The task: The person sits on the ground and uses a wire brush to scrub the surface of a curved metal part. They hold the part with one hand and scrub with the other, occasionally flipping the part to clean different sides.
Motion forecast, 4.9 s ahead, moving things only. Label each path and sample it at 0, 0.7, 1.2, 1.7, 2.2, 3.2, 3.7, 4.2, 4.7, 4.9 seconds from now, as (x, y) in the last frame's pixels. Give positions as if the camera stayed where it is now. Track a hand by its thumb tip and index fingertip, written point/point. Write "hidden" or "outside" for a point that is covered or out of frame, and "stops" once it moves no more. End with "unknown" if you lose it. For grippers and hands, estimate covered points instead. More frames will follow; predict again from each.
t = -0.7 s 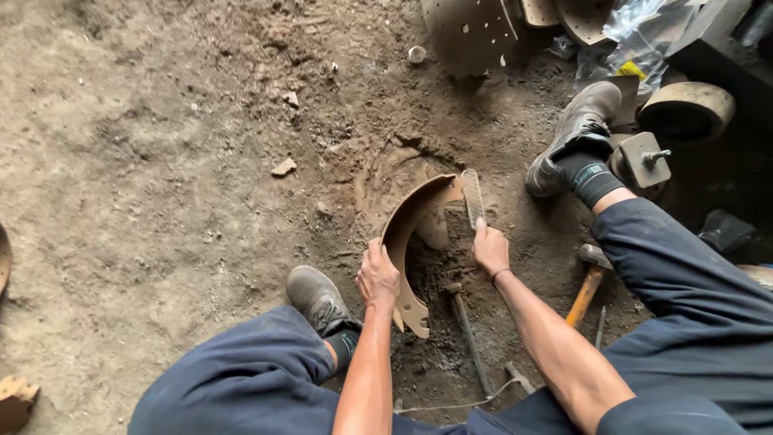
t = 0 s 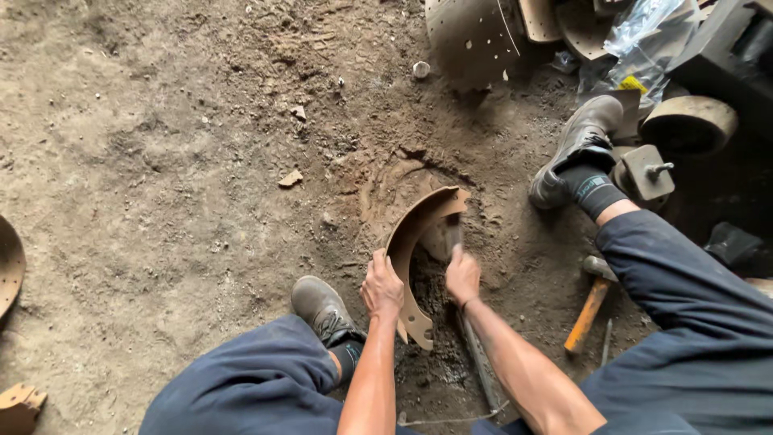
wire brush: (454, 234) (464, 208) (450, 230) (468, 196) (456, 234) (459, 229) (458, 227) (448, 227) (459, 225) (457, 222)
right hand: (457, 242)/(454, 257) (454, 224)/(444, 240) (451, 231)/(440, 250) (461, 226)/(452, 243) (459, 238)/(452, 254) (461, 244)/(462, 249) (464, 246)/(466, 244) (457, 229)/(456, 244) (465, 225)/(471, 233) (455, 227)/(456, 247)

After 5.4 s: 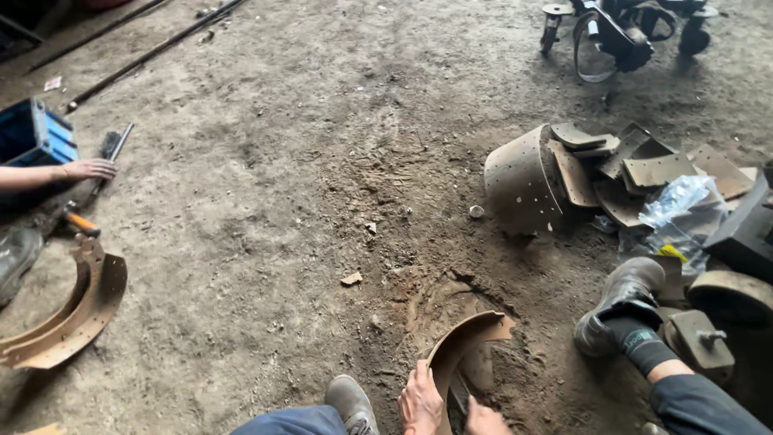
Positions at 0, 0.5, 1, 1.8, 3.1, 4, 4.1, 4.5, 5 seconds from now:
rusty curved metal brake shoe: (444, 358) (442, 360) (441, 360) (427, 343) (432, 355) stops
wire brush: (461, 391) (485, 375) (484, 366) (466, 360) (484, 361) (481, 371) (503, 361) (513, 358) (518, 351)
left hand: (428, 369)/(425, 365) (426, 370)/(424, 365) (425, 371)/(423, 368) (414, 352)/(411, 348) (420, 361)/(417, 358) (420, 363)/(418, 359) (418, 364)/(416, 361) (422, 368)/(419, 365) (423, 368)/(419, 364)
right hand: (469, 391)/(472, 406) (489, 393)/(493, 387) (504, 383)/(509, 387) (468, 375)/(473, 395) (489, 370)/(495, 389) (498, 385)/(499, 376) (508, 378)/(510, 373) (524, 372)/(528, 387) (530, 353)/(537, 368)

